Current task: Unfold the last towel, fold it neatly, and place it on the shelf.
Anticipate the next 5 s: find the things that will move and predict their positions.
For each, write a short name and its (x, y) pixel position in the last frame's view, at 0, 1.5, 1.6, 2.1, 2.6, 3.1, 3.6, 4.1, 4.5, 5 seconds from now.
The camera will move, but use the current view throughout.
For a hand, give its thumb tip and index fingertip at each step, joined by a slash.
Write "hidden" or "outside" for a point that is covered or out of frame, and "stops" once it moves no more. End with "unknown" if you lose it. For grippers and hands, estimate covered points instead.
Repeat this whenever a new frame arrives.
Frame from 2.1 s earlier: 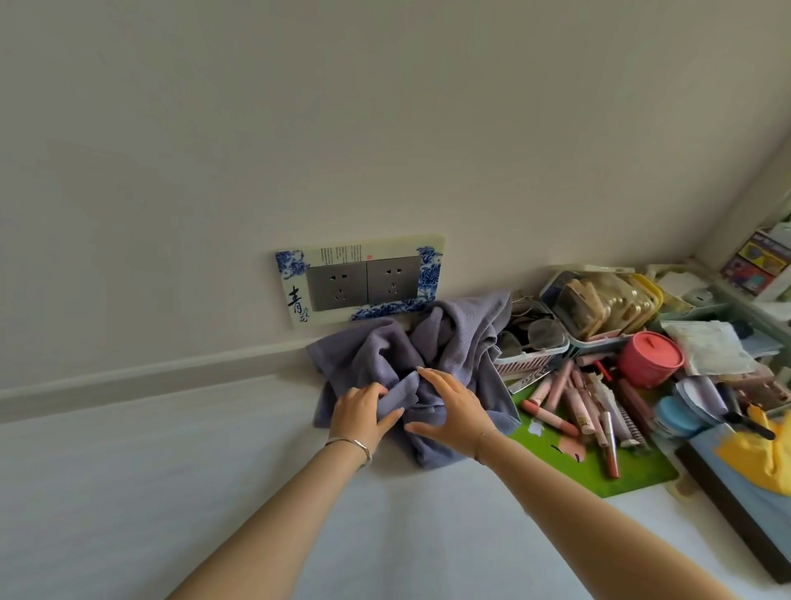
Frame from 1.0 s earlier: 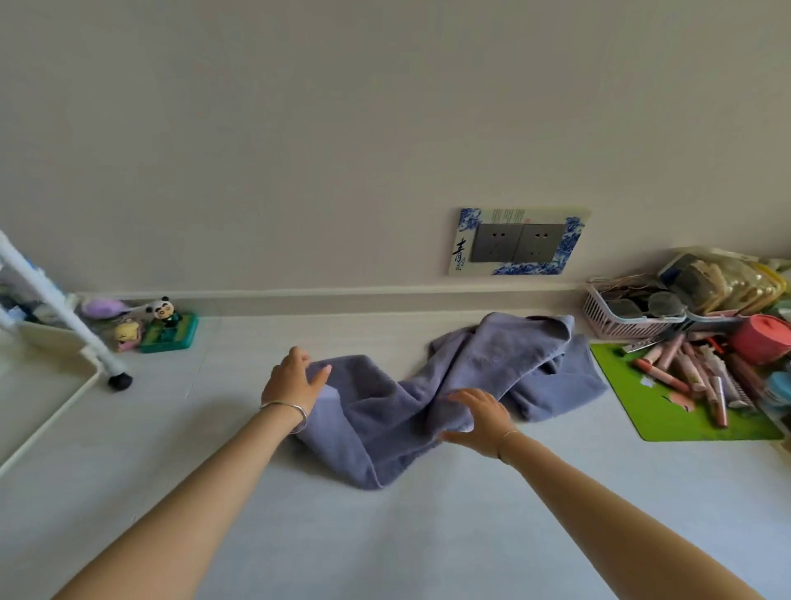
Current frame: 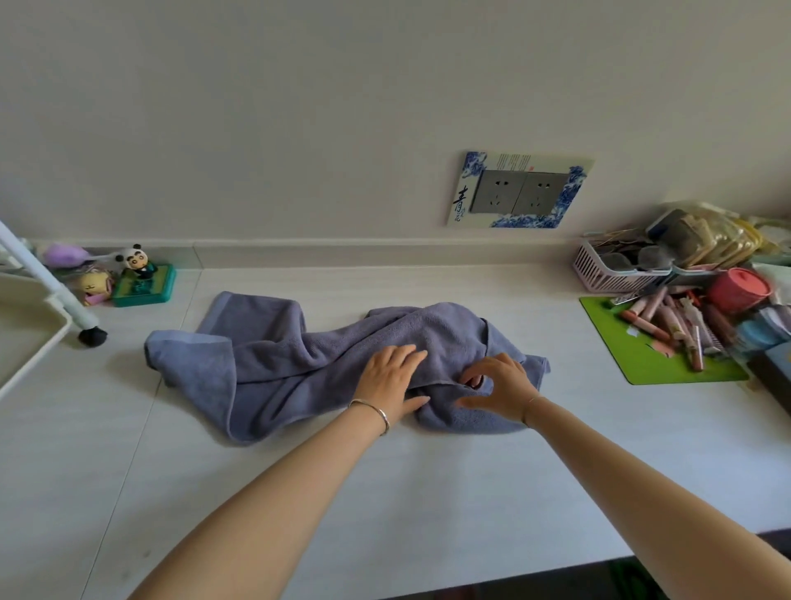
purple-gray towel: (340, 365) (457, 355) (449, 384) (461, 420) (453, 424) (475, 400) (431, 388) (448, 376) stops
left hand: (426, 400)/(420, 357) (383, 144)/(381, 188) (385, 222)/(353, 241) (435, 309)/(417, 295) (481, 328)/(459, 345) (509, 275)/(505, 277) (590, 355)/(562, 337) (586, 364)/(562, 339) (594, 370)/(571, 340) (566, 356)/(536, 324)
right hand: (454, 400)/(459, 383) (531, 192)/(541, 213) (480, 265)/(515, 279) (536, 338)/(539, 333) (557, 334)/(557, 361) (599, 323)/(592, 330) (637, 348)/(646, 346) (685, 412)/(676, 421) (678, 391)/(683, 401) (616, 367)/(627, 355)

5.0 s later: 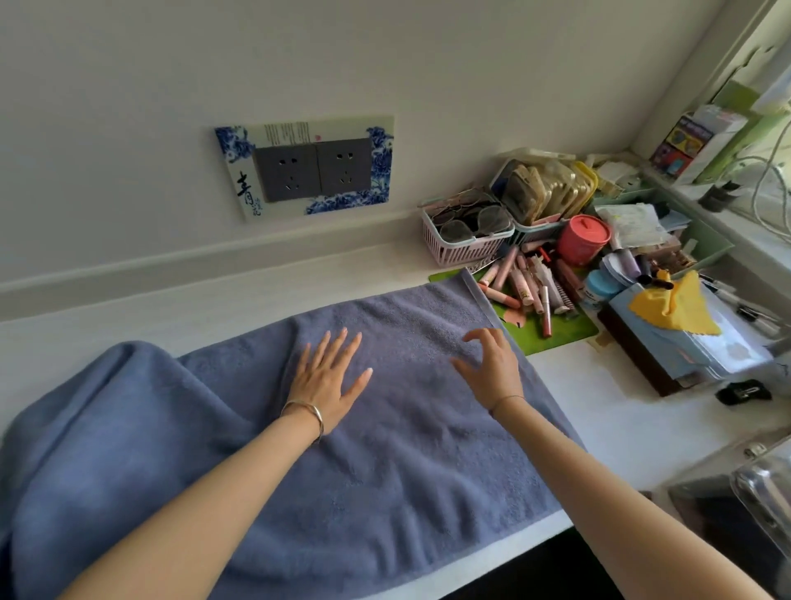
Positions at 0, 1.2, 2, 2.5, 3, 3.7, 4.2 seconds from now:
purple-gray towel: (241, 433) (338, 418) (258, 459) (224, 485) (183, 490) (213, 472) (213, 472)
left hand: (369, 373)/(357, 329) outside outside outside outside outside (27, 488)/(69, 423)
right hand: (451, 359)/(463, 342) outside/(60, 517) outside outside outside outside (160, 427)/(168, 386)

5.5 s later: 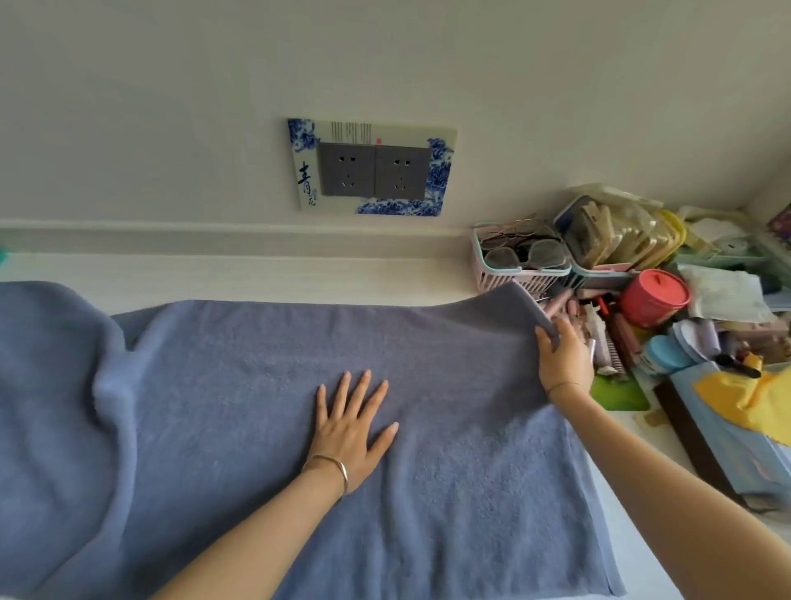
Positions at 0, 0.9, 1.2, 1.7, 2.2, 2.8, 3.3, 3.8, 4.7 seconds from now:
purple-gray towel: (247, 427) (273, 409) (272, 413) (206, 397) (159, 425) (229, 431) (212, 430) (118, 438) (193, 436)
left hand: (390, 418)/(376, 394) (475, 418)/(456, 394) (472, 444)/(460, 389) (177, 436)/(182, 378) (8, 447)/(40, 446) (63, 488)/(81, 463) (37, 464)/(100, 416) outside/(5, 415) outside
right hand: (542, 329)/(549, 330) (623, 398)/(636, 413) (591, 375)/(579, 363) (321, 290)/(320, 243) (133, 350)/(142, 336) (224, 401)/(249, 368) (140, 441)/(164, 410) outside (121, 325)/(165, 302)

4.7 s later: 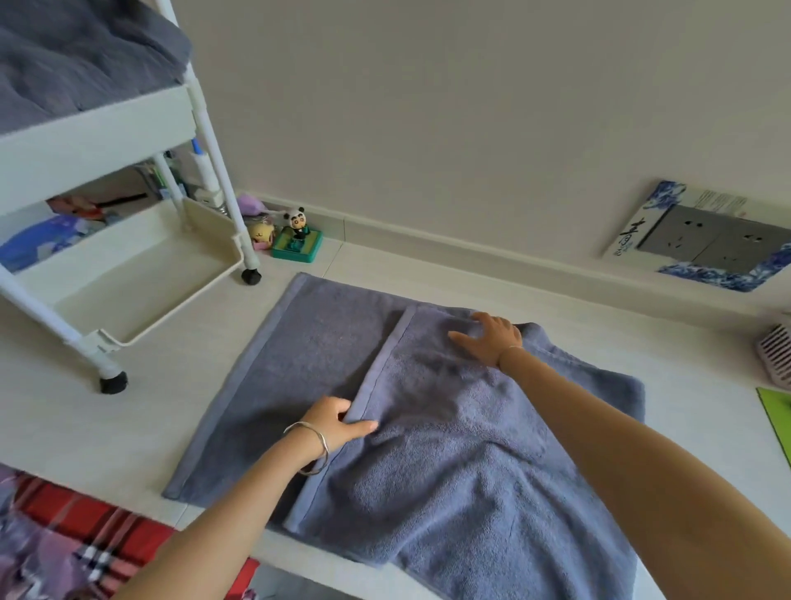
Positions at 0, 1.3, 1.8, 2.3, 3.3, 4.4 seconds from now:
purple-gray towel: (433, 433) (367, 394) (364, 390) (394, 412) (382, 417) (392, 410)
left hand: (378, 422)/(345, 423) (238, 399)/(232, 397) (233, 393)/(223, 396) (198, 452)/(178, 420) (370, 447)/(373, 399) (398, 413)/(375, 399)
right hand: (451, 331)/(470, 315) (333, 281)/(339, 282) (324, 285)/(333, 274) (329, 393)/(331, 376) (466, 504)/(472, 501) (547, 418)/(567, 423)

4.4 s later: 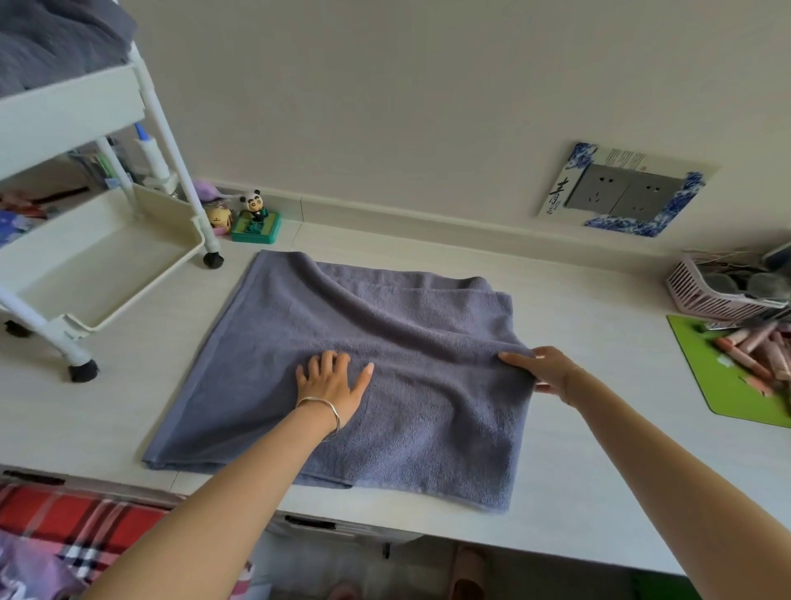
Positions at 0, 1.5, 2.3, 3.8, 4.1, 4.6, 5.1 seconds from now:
purple-gray towel: (365, 365) (363, 361) (359, 353) (376, 369) (377, 371) stops
left hand: (370, 365)/(348, 358) (419, 275)/(408, 258) (433, 308)/(427, 289) (429, 390)/(425, 361) (426, 393)/(427, 360) (446, 407)/(444, 371) (459, 416)/(457, 379)
right hand: (499, 354)/(517, 359) (489, 272)/(522, 272) (512, 336)/(490, 345) (540, 418)/(528, 423) (536, 390)/(523, 400) (546, 427)/(555, 425) (589, 457)/(578, 468)

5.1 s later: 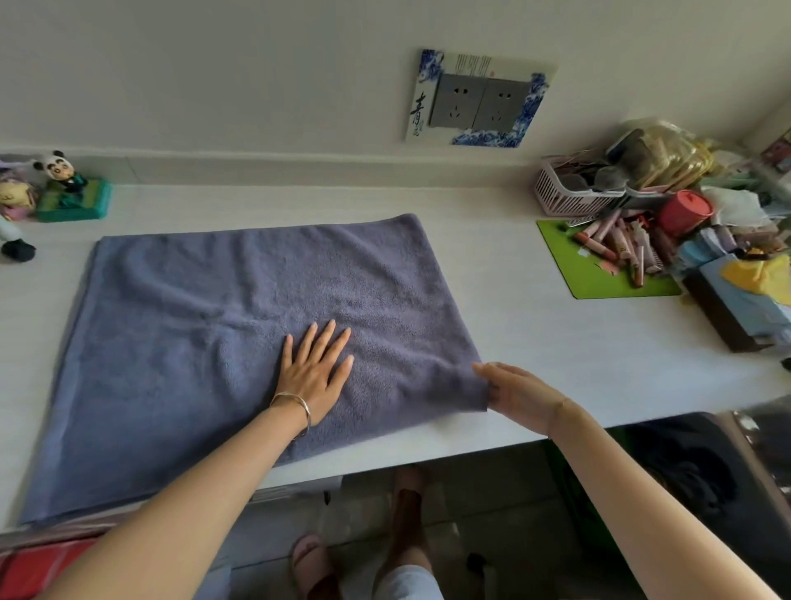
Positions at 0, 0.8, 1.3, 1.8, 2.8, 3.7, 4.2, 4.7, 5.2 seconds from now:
purple-gray towel: (260, 340) (270, 348) (322, 315) stops
left hand: (348, 359)/(345, 323) (362, 373)/(356, 331) (341, 348)/(319, 309) (336, 288)/(322, 261) (350, 244)/(340, 228) (262, 356)/(256, 331) (288, 344)/(271, 327) (324, 357)/(319, 330) (302, 350)/(299, 316)
right hand: (467, 364)/(465, 376) (474, 365)/(492, 361) (450, 344)/(460, 313) (401, 278)/(400, 255) (369, 225)/(372, 208) (276, 340)/(279, 313) (354, 349)/(356, 315) (462, 325)/(472, 307) (464, 283)/(454, 278)

